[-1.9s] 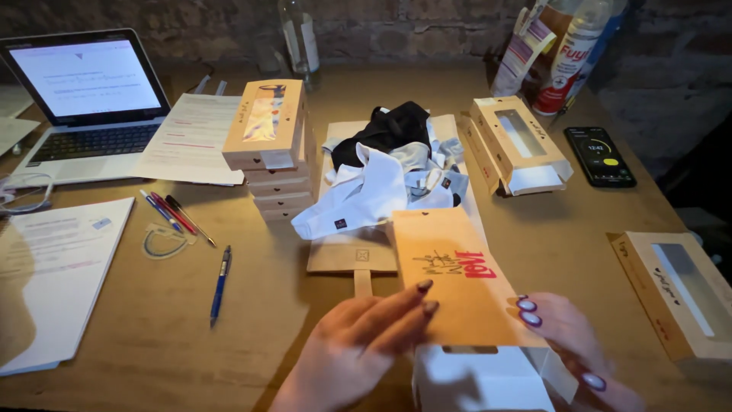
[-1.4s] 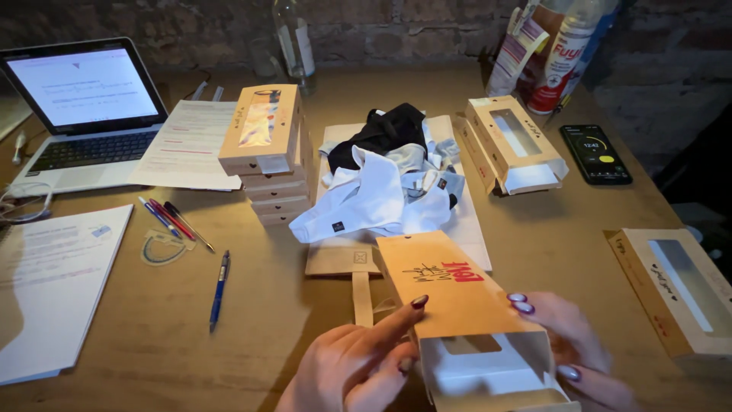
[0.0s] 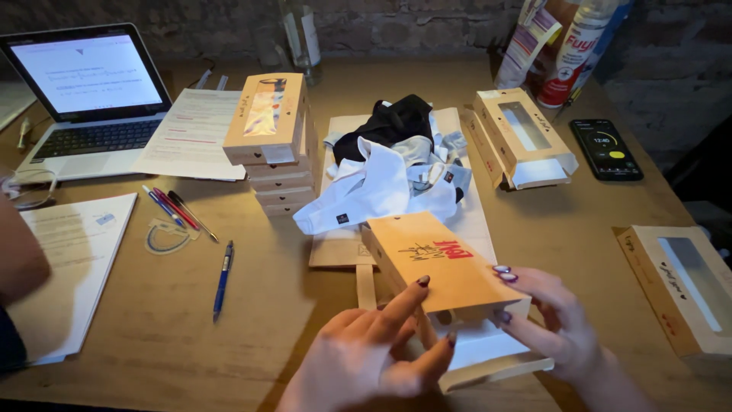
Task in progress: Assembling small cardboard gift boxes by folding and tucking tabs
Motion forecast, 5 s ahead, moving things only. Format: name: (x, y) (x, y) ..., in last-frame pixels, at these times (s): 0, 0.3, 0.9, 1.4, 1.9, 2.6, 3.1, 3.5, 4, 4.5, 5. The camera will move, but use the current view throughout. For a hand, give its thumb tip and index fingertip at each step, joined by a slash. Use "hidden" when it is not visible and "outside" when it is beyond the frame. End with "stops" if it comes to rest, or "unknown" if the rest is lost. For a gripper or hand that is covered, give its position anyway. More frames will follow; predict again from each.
kraft cardboard window gift box: (448, 292) (444, 290) (471, 305) (472, 302) (473, 292) (460, 273) (455, 273) (450, 267) (444, 267) (436, 263) (432, 259)
left hand: (402, 327)/(449, 338) (413, 330)/(415, 328) (410, 334)/(403, 330) (428, 346)/(432, 324) (434, 345)/(446, 336) (463, 354)/(481, 355) (476, 373)/(445, 320) (474, 380)/(444, 318) (473, 376)/(441, 319) (461, 370)/(490, 376) (453, 375)/(493, 386)
right hand: (504, 325)/(511, 281) (499, 330)/(512, 287) (571, 356)/(536, 301) (529, 367)/(533, 337) (571, 339)/(548, 318) (565, 333)/(549, 320) (570, 332)/(559, 327) (549, 345)/(541, 346) (547, 341)/(537, 337) (515, 352)/(505, 356) (521, 348)/(502, 357)

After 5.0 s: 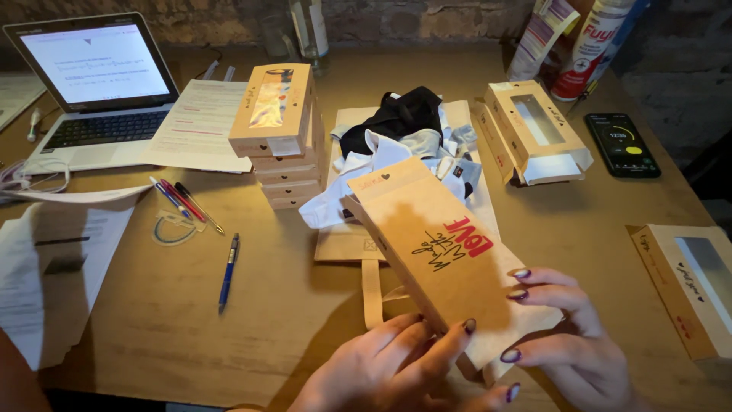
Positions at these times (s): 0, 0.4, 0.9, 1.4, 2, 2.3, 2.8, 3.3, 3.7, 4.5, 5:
kraft cardboard window gift box: (440, 257) (438, 259) (445, 257) (460, 259) (489, 223) (488, 243) (434, 300) (459, 310) (491, 312) (486, 308) (488, 323)
left hand: (460, 378)/(502, 391) (459, 365)/(499, 375) (471, 355)/(464, 333) (451, 345)/(470, 346) (451, 330)/(455, 309) (409, 300)/(389, 247) (389, 310)/(358, 225) (451, 331)/(408, 260) (455, 341)/(429, 282) (455, 328)/(450, 308) (456, 332)/(447, 321)
right hand: (531, 352)/(512, 361) (529, 349)/(509, 356) (556, 333)/(548, 323) (557, 320)/(536, 290) (522, 294)/(545, 223) (500, 308)/(524, 236) (467, 311)/(442, 294) (574, 322)/(554, 265) (519, 343)/(535, 286) (532, 341)/(531, 275) (537, 339)/(530, 309)

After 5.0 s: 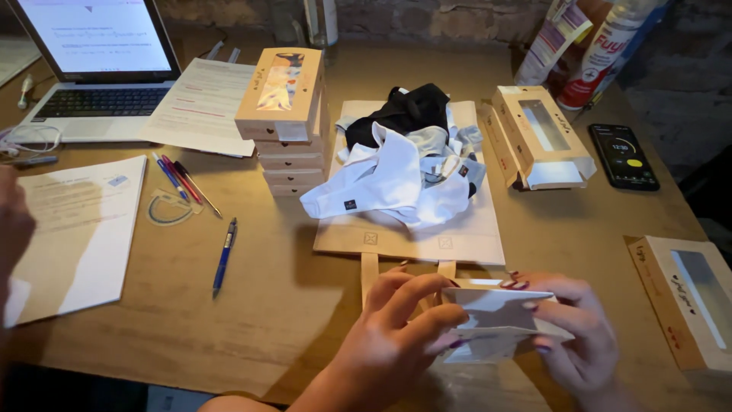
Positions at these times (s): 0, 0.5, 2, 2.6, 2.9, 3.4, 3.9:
kraft cardboard window gift box: (494, 323) (508, 307) (499, 329) (486, 319) (482, 320) (500, 326) (504, 331)
left hand: (461, 331)/(455, 318) (450, 331)/(460, 311) (456, 336)/(474, 318) (446, 337)/(427, 292) (448, 320)/(437, 287) (462, 345)/(484, 337) (475, 347)/(479, 328)
right hand: (542, 342)/(537, 311) (576, 349)/(556, 313) (581, 344)/(556, 328) (587, 329)/(557, 313) (579, 331)/(543, 313) (573, 323)/(542, 315) (582, 326)/(540, 323)

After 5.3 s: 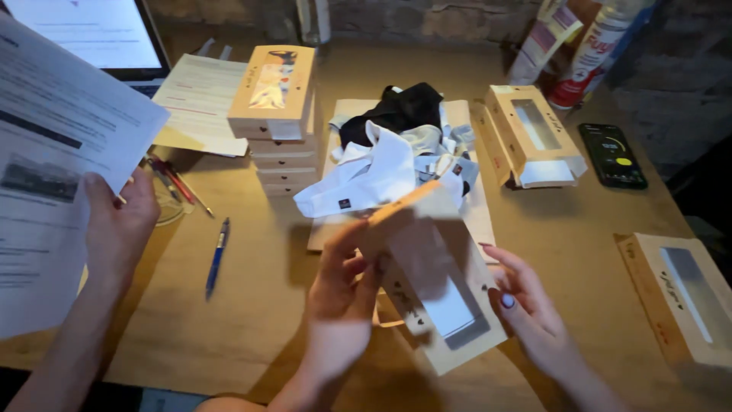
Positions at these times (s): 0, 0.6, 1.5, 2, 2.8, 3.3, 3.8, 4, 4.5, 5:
kraft cardboard window gift box: (435, 278) (438, 277) (628, 247) outside outside (704, 242) (710, 236) (706, 236) (664, 225) (664, 225)
kraft cardboard window gift box: (684, 298) (684, 298) (684, 298) (684, 298) (689, 283) (669, 258) (680, 250) (652, 252) stops
left hand: (378, 268)/(365, 231) (362, 250)/(354, 237) (372, 260)/(364, 229) (372, 265)/(378, 246) (382, 269)/(387, 255) (387, 273)/(393, 260) (402, 280)/(408, 272) (404, 278)/(414, 273) (406, 281)/(412, 276) (421, 302)/(423, 304)
right hand: (502, 297)/(489, 251) (573, 271)/(508, 253) (609, 281)/(605, 245) outside (677, 342)/outside (665, 301)/outside (669, 288)/outside (664, 290)/outside (527, 160)/(575, 129) (498, 157)/(555, 126)

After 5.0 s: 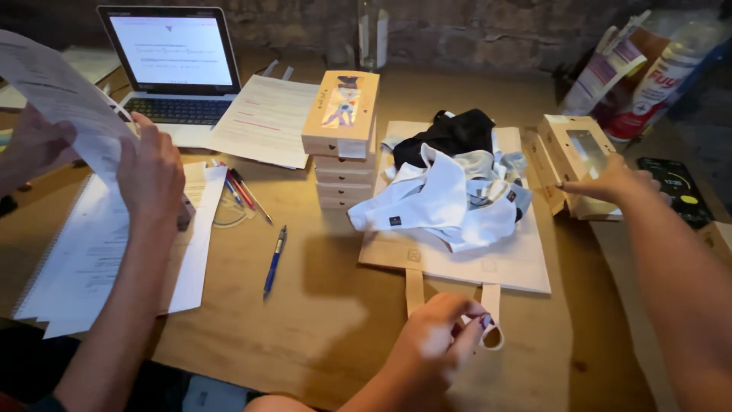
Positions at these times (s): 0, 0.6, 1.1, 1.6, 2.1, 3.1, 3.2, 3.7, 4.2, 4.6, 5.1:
kraft cardboard window gift box: (583, 160) (613, 138) (506, 232) (540, 300) (537, 312) (559, 332) (554, 342) (548, 332) (536, 323) (528, 321) (543, 324)
left hand: (482, 322)/(483, 326) (475, 317)/(482, 312) (483, 315)/(410, 241) (462, 306)/(441, 229) (491, 333)/(442, 244) (513, 377)/(497, 318) (512, 376)/(499, 310) (503, 364)/(481, 303) (496, 343)/(505, 300) (490, 341)/(493, 302) (506, 353)/(503, 320)
right hand: (556, 186)/(618, 158) (599, 222)/(682, 153) (526, 337)/(601, 267) outside/(555, 317) (623, 344)/(616, 263) (613, 334)/(613, 331) (615, 332)/(615, 335) (672, 325)/(672, 313) (633, 305)/(594, 292) (617, 317)/(579, 295) (629, 334)/(616, 318)

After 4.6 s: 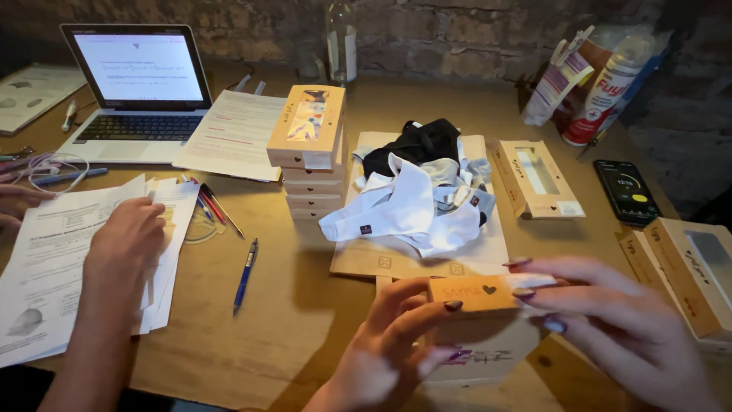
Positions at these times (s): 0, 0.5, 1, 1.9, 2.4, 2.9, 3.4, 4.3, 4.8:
kraft cardboard window gift box: (486, 326) (499, 329) (515, 339) (474, 306) (446, 285) (509, 268) (515, 286) (509, 287) (540, 311)
left hand: (449, 348)/(446, 310) (461, 360)/(453, 328) (462, 371)/(448, 315) (371, 329)/(365, 322) (223, 267)/(225, 274) (60, 208)/(60, 224) (341, 292)/(344, 282) (457, 351)/(429, 290) (490, 377)/(472, 332)
right hand: (564, 317)/(528, 298) (573, 334)/(559, 319) (579, 366)/(575, 349) (557, 323)/(543, 266) (479, 321)/(479, 286) (605, 335)/(637, 308) (564, 351)/(638, 286) (532, 358)/(549, 340) (559, 369)/(596, 317)

